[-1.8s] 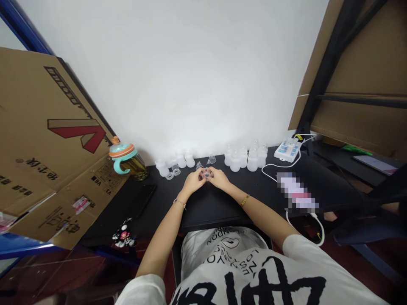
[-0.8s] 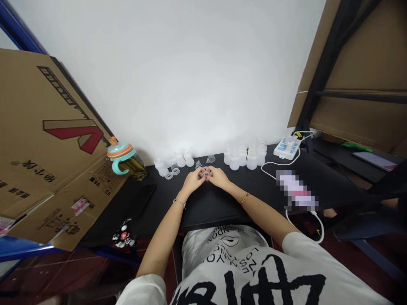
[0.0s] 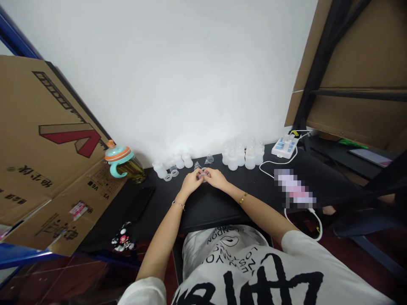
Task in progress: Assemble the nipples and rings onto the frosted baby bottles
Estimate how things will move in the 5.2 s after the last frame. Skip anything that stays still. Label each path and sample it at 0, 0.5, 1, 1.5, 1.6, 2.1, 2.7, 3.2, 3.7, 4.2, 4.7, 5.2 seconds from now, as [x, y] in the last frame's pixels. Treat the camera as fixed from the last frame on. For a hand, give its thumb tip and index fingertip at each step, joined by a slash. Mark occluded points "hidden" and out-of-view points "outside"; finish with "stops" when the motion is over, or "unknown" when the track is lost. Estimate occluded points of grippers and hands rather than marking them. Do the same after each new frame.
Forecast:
right hand: [204, 176]/[203, 176] [201, 174]/[202, 175] [202, 170]/[201, 174] [203, 168]/[203, 172] [204, 168]/[203, 171] [202, 170]/[203, 173] stops

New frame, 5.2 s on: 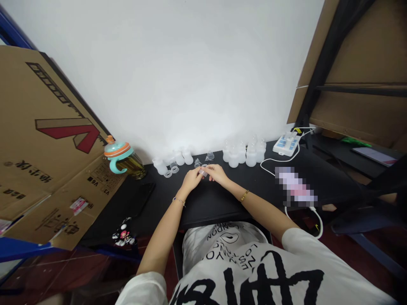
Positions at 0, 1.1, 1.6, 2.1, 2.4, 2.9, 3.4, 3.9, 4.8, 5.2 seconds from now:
clear nipple with screw ring: [203, 170] [205, 169] [205, 167] [205, 167] [205, 167] [208, 170] [213, 170] [214, 171] hidden hidden
left hand: [203, 172]/[205, 174] [203, 170]/[203, 172] [202, 170]/[203, 167] [208, 173]/[205, 165] [208, 173]/[206, 166] [209, 174]/[207, 167] [205, 177]/[206, 173] [205, 176]/[206, 172] [202, 170]/[203, 173] [202, 170]/[203, 174]
right hand: [202, 168]/[204, 173] [203, 169]/[203, 165] [206, 166]/[206, 164] [206, 165]/[206, 165] [205, 167]/[205, 165] [208, 167]/[207, 167] [213, 168]/[211, 167] [212, 168]/[211, 166] [202, 169]/[205, 177] [203, 170]/[205, 178]

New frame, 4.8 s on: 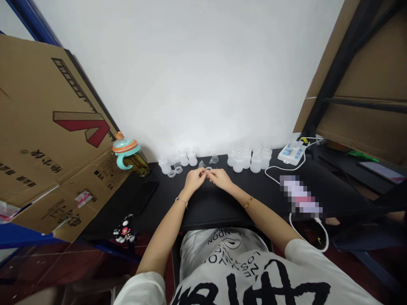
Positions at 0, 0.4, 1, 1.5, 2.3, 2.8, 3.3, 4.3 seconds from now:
frosted baby bottle: [192, 158] [192, 158] [192, 158] [192, 158] [198, 159] [201, 172] [204, 177] [206, 173]
left hand: [206, 172]/[207, 176] [206, 173]/[207, 177] [204, 167]/[204, 167] [194, 152]/[190, 149] [197, 153]/[194, 151] [200, 164]/[197, 161] [202, 166]/[200, 164] [205, 168]/[206, 167]
right hand: [207, 172]/[208, 180] [207, 172]/[209, 181] [208, 170]/[211, 179] [216, 161]/[218, 171] [213, 170]/[216, 168] [215, 171]/[216, 170] [206, 170]/[209, 169] [201, 176]/[204, 172]

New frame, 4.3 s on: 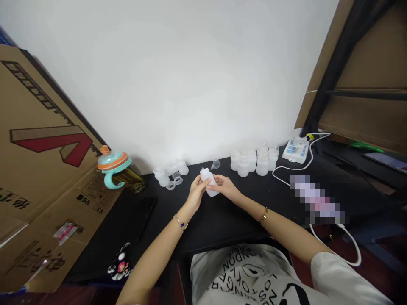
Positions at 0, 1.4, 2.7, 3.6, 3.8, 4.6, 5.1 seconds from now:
clear nipple with screw ring: hidden hidden [221, 181] [220, 175] [220, 173] [220, 176] [225, 170]
right hand: [205, 187]/[208, 181] [211, 177]/[210, 180] [220, 178]/[218, 174] [220, 172]/[221, 172] [221, 169]/[222, 170] [220, 170]/[220, 171] [223, 163]/[224, 165]

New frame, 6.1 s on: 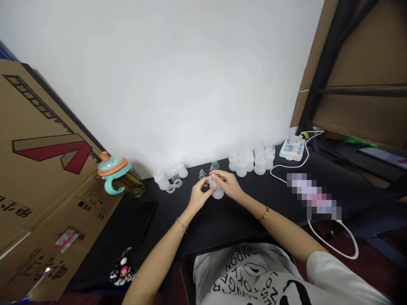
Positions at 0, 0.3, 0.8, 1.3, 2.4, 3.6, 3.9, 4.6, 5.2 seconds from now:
right hand: [212, 175]/[208, 176] [212, 175]/[208, 176] [213, 174]/[209, 175] [212, 175]/[209, 175] [210, 183]/[209, 172] stops

